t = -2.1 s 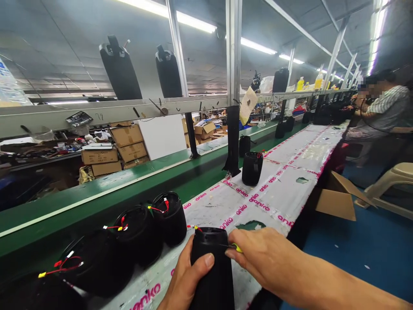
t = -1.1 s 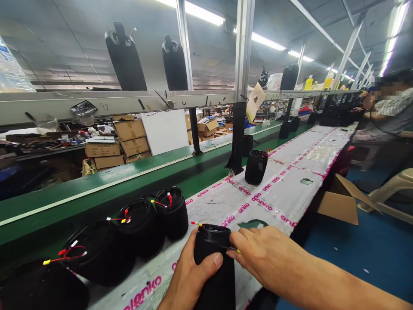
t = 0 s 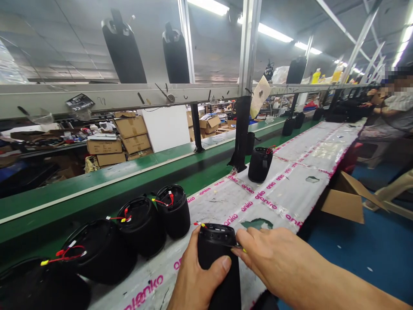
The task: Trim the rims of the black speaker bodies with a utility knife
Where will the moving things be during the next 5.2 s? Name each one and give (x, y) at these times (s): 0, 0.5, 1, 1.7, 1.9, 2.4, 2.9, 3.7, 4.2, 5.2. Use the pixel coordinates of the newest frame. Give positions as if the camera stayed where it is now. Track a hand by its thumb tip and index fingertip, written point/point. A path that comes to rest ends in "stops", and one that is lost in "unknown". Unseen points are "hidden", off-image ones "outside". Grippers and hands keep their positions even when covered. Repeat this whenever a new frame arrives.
yellow and black utility knife: (243, 250) (239, 252) (238, 247) (246, 244) (245, 242) (241, 239) (243, 238) (245, 239) (251, 230) (235, 225)
black speaker body with wires: (218, 265) (218, 266) (216, 267) (211, 266) (213, 267) (213, 269) (212, 270) (213, 272) (216, 271) (206, 264)
left hand: (227, 256)/(212, 226) (226, 260)/(205, 228) (224, 253)/(213, 227) (207, 244)/(211, 225) (208, 246)/(212, 225) (213, 248)/(216, 227) (213, 248)/(215, 226) (217, 250)/(218, 228) (224, 251)/(214, 227) (207, 251)/(202, 218)
right hand: (244, 253)/(243, 257) (245, 253)/(245, 257) (237, 256)/(242, 259) (249, 253)/(233, 236) (245, 248)/(244, 244) (249, 233)/(250, 239) (254, 231)/(253, 239) (259, 230)/(254, 237) (258, 232)/(249, 229) (218, 233)/(216, 221)

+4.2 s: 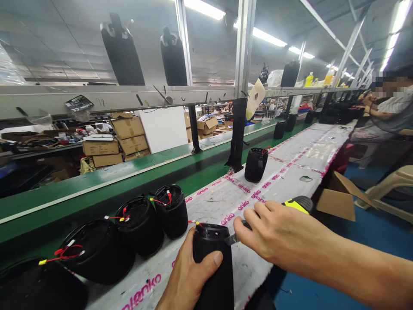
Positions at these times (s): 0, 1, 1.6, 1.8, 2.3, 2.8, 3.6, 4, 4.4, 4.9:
yellow and black utility knife: (247, 227) (231, 223) (235, 222) (233, 220) (238, 231) (226, 238) (228, 239) (230, 241) (227, 242) (226, 244)
black speaker body with wires: (213, 266) (204, 260) (211, 262) (209, 263) (201, 261) (200, 262) (201, 261) stops
left hand: (221, 247)/(212, 225) (205, 247)/(200, 216) (221, 263)/(209, 217) (218, 262)/(213, 225) (212, 247)/(197, 219) (210, 246)/(198, 220) (213, 250)/(202, 222) (215, 250)/(198, 220) (216, 252)/(206, 225) (212, 258)/(208, 226)
right hand: (253, 228)/(245, 226) (215, 230)/(213, 219) (224, 225)/(216, 211) (220, 224)/(212, 214) (230, 236)/(226, 229) (225, 241)/(228, 241) (241, 237)/(233, 242) (253, 240)/(238, 244) (231, 241)/(229, 240) (224, 248)/(225, 247)

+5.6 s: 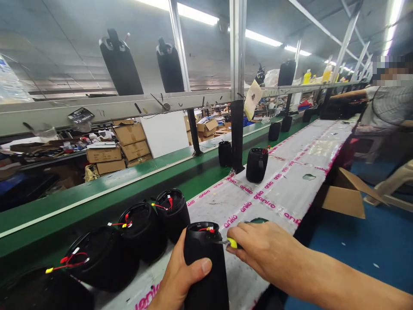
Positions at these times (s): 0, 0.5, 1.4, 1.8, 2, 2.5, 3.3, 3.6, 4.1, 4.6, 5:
yellow and black utility knife: (232, 244) (231, 246) (232, 247) (234, 247) (234, 249) (232, 247) (232, 249) (230, 247) (229, 246) (228, 248) (227, 254)
left hand: (209, 258)/(208, 229) (215, 259)/(209, 227) (220, 258)/(202, 225) (221, 257)/(202, 225) (220, 255)/(199, 226) (219, 255)/(204, 227) (219, 256)/(205, 227) (217, 252)/(201, 225) (216, 249)/(198, 224) (218, 252)/(199, 226) (218, 258)/(207, 227)
right hand: (232, 248)/(236, 247) (232, 247)/(236, 248) (255, 249)/(240, 250) (253, 250)/(240, 250) (258, 256)/(241, 254) (249, 245)/(239, 248) (247, 247)/(240, 250) (252, 245)/(241, 249) (251, 246)/(241, 249) (244, 248)/(240, 251) (240, 250)/(235, 249)

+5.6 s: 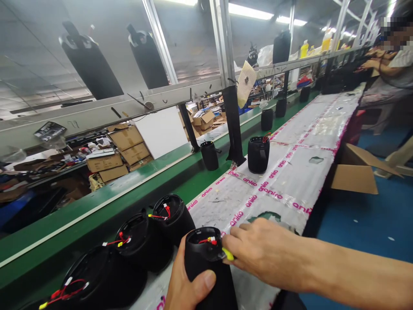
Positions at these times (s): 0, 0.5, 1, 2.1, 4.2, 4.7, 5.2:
yellow and black utility knife: (228, 255) (239, 251) (231, 264) (228, 262) (248, 275) (236, 257) (237, 260)
black speaker body with wires: (209, 268) (208, 267) (210, 275) (207, 267) (210, 269) (209, 277) (209, 275)
left hand: (212, 272)/(206, 234) (203, 255)/(187, 227) (212, 261)/(192, 230) (214, 254)/(186, 234) (214, 262)/(194, 233) (217, 267)/(199, 231) (223, 270)/(200, 231)
right hand: (232, 258)/(234, 257) (236, 253)/(239, 256) (242, 269)/(239, 271) (240, 273)/(238, 275) (238, 282)/(231, 261) (243, 253)/(237, 259) (257, 255)/(249, 266)

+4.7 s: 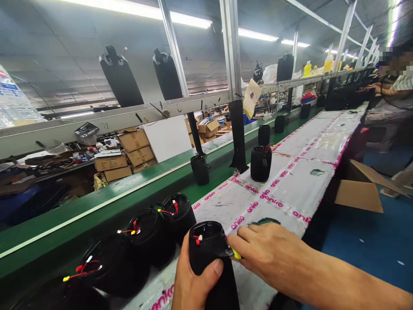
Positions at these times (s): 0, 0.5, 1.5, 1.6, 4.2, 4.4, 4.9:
yellow and black utility knife: (236, 253) (238, 256) (244, 228) (245, 224) (259, 209) (255, 225) (256, 255)
black speaker body with wires: (212, 264) (213, 264) (224, 265) (213, 267) (148, 276) stops
black speaker body with wires: (200, 169) (200, 169) (200, 169) (200, 169) (232, 248) (234, 257) (227, 261)
left hand: (219, 257)/(203, 228) (225, 260)/(204, 228) (220, 278)/(200, 230) (220, 277)/(195, 230) unknown
right hand: (244, 251)/(238, 255) (256, 253)/(248, 261) unknown

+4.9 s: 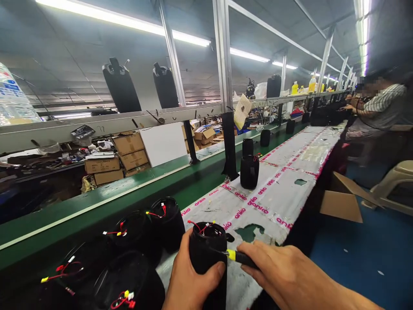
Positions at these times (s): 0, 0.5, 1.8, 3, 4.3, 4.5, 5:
yellow and black utility knife: (235, 256) (239, 256) (242, 255) (234, 253) (245, 235) (241, 236) (231, 247)
black speaker body with wires: (208, 263) (210, 263) (216, 258) (213, 264) stops
left hand: (217, 260)/(201, 227) (220, 256)/(201, 226) (225, 255)/(203, 225) (222, 257)/(204, 227) (219, 249)/(198, 227) (214, 245)/(193, 224) (218, 249)/(197, 227)
right hand: (247, 264)/(242, 260) (255, 260)/(248, 256) (281, 272)/(255, 254) (256, 257)/(249, 257) (251, 244)/(240, 232) (250, 249)/(234, 233) (234, 251)/(236, 249)

